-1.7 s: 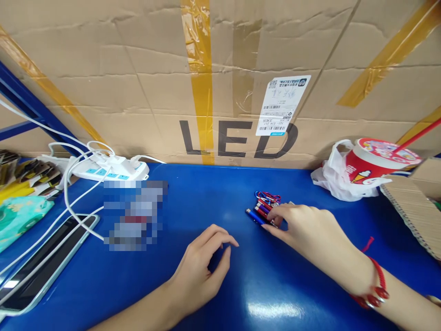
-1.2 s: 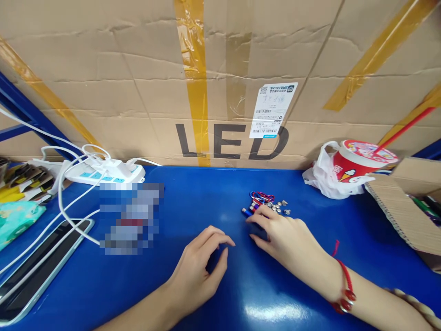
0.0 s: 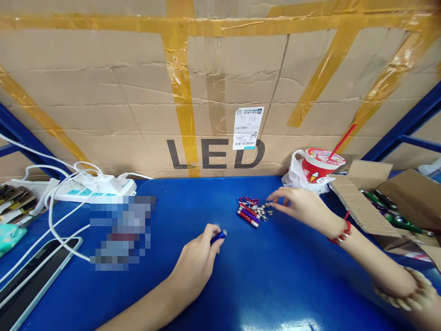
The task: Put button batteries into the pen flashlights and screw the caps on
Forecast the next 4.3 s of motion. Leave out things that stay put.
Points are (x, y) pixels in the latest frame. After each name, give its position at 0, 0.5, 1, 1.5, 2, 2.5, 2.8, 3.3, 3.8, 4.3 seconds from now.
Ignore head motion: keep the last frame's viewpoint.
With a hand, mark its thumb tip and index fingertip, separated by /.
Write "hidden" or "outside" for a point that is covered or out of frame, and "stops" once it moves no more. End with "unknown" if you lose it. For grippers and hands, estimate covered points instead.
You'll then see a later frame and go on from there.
blue pen flashlight: (216, 238) (211, 227) (205, 232) (207, 233) (206, 227) (214, 237) (213, 238) stops
silver button battery: hidden hidden hidden hidden (257, 208) (223, 236) stops
left hand: (217, 237)/(221, 237) (218, 226)/(217, 222) (214, 228)/(216, 227) (216, 230)/(216, 228) (210, 228)/(215, 227) (223, 248)/(226, 241) stops
right hand: (272, 204)/(269, 204) (254, 205)/(259, 207) (250, 206)/(255, 207) (262, 211)/(262, 211) (260, 206)/(259, 207) (232, 240)/(224, 241) (231, 234)/(224, 239) (229, 243)/(224, 248) (266, 203)/(266, 202) (266, 205)/(266, 205)

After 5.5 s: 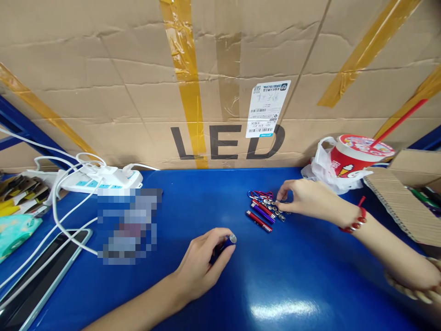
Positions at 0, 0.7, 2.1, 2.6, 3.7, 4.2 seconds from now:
blue pen flashlight: (222, 246) (230, 252) (231, 250) (231, 252) (228, 255) (229, 260)
silver button battery: (233, 238) (239, 252) hidden hidden hidden hidden
silver button battery: (277, 203) (265, 217) (240, 247) (242, 250) (239, 250) (240, 256)
left hand: (231, 246)/(235, 241) (235, 256)/(243, 253) (238, 255)/(241, 249) (238, 255)/(242, 249) (236, 258)/(240, 255) (237, 264)/(239, 256)
right hand: (278, 202)/(280, 202) (268, 217)/(269, 217) (249, 251)/(244, 253) (253, 251)/(246, 248) (273, 207)/(274, 207) (269, 207)/(272, 209)

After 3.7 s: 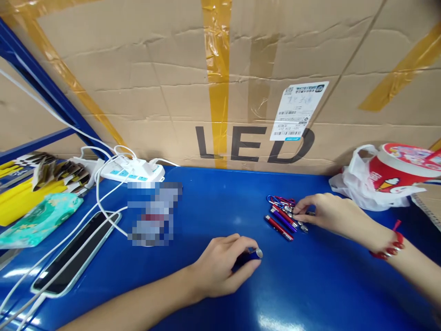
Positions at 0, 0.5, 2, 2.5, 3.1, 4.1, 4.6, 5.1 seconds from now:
left hand: (256, 260)/(260, 258) (256, 266)/(258, 259) (255, 265)/(255, 256) (254, 259)/(252, 254) (255, 260)/(251, 261) (255, 259)/(255, 258) stops
right hand: (295, 215)/(296, 215) (291, 214)/(293, 216) (263, 267)/(256, 265) (275, 260)/(265, 254) (300, 212)/(297, 209) (294, 217)/(288, 208) (295, 219)/(295, 210) (281, 260)/(263, 257)

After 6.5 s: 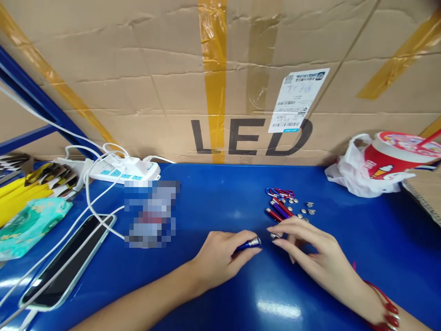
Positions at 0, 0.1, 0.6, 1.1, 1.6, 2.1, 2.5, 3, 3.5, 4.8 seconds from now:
blue pen flashlight: (247, 245) (250, 246) (258, 254) (259, 259) (259, 253) (255, 249) (261, 249) (255, 244) (255, 245) (257, 254)
silver flashlight end cap: (274, 236) (272, 237) (269, 256) (268, 260) (268, 255) (265, 249) (266, 249) (264, 243) (266, 243) (264, 254)
left hand: (258, 250)/(260, 244) (261, 250)/(262, 245) (260, 255)/(266, 252) (259, 255)/(265, 254) (257, 251)/(267, 243) (258, 251)/(266, 249) (257, 251)/(275, 240) (256, 247)/(270, 238) (256, 250)/(268, 241) (262, 254)/(261, 255)
right hand: (277, 240)/(269, 233) (275, 239)/(266, 230) (266, 257)/(259, 237) (263, 262)/(271, 271) (262, 255)/(275, 273) (266, 249)/(266, 253) (267, 249)/(270, 257) (280, 231)/(274, 242) (272, 244)/(262, 240) (262, 253)/(269, 264)

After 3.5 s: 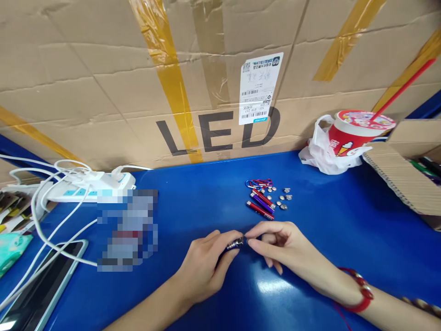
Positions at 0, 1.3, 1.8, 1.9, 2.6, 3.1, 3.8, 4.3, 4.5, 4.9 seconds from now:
blue pen flashlight: (233, 245) (236, 253) (240, 254) (239, 254) (240, 251) (245, 259) (228, 239) (215, 235) stops
silver flashlight end cap: (243, 241) (244, 252) (245, 252) (244, 252) (246, 250) (249, 257) (239, 237) (226, 223) (227, 224) (226, 228)
left hand: (235, 250)/(244, 238) (240, 253)/(241, 252) (241, 255)/(246, 247) (241, 255)/(245, 249) (240, 252)/(248, 249) (240, 257)/(259, 247) (234, 239)/(244, 230) (227, 230)/(232, 216) (227, 229)/(233, 226) (228, 231)/(233, 234)
right hand: (247, 241)/(240, 238) (242, 251)/(249, 260) (241, 253)/(251, 258) (241, 252)/(251, 258) (249, 250)/(254, 262) (241, 253)/(257, 277) (251, 245)/(248, 243) (268, 207)/(263, 203) (275, 196)/(269, 191) (268, 199)/(258, 191)

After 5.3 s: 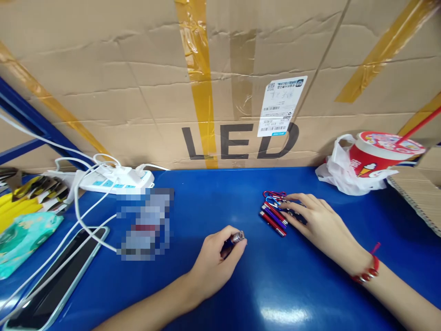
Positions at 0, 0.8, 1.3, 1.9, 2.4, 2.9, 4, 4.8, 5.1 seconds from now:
blue pen flashlight: (229, 244) (232, 251) (228, 249) (229, 251) (231, 254) (233, 258) (235, 256) (237, 262) (245, 266)
silver flashlight end cap: (240, 236) (242, 241) (228, 233) (230, 238) (231, 240) (234, 244) (238, 249) (241, 253) (253, 263)
blue carabiner clip: (273, 201) (278, 209) (283, 217) (259, 274) (264, 276) (263, 258) (255, 259) (257, 252) (263, 247)
left hand: (244, 239)/(245, 247) (248, 244)/(243, 260) (247, 240)/(234, 249) (248, 241)/(239, 252) (256, 249)/(239, 256) (252, 253)/(241, 262) (250, 256)/(237, 267) (256, 268)/(241, 272) (253, 268)/(249, 279)
right hand: (284, 212)/(280, 208) (285, 216)/(282, 213) (285, 225)/(282, 222) (268, 274)/(259, 276) (265, 277)/(255, 275) (277, 269)/(260, 265) (257, 266)/(243, 255) (264, 256)/(254, 251) (269, 255)/(258, 249)

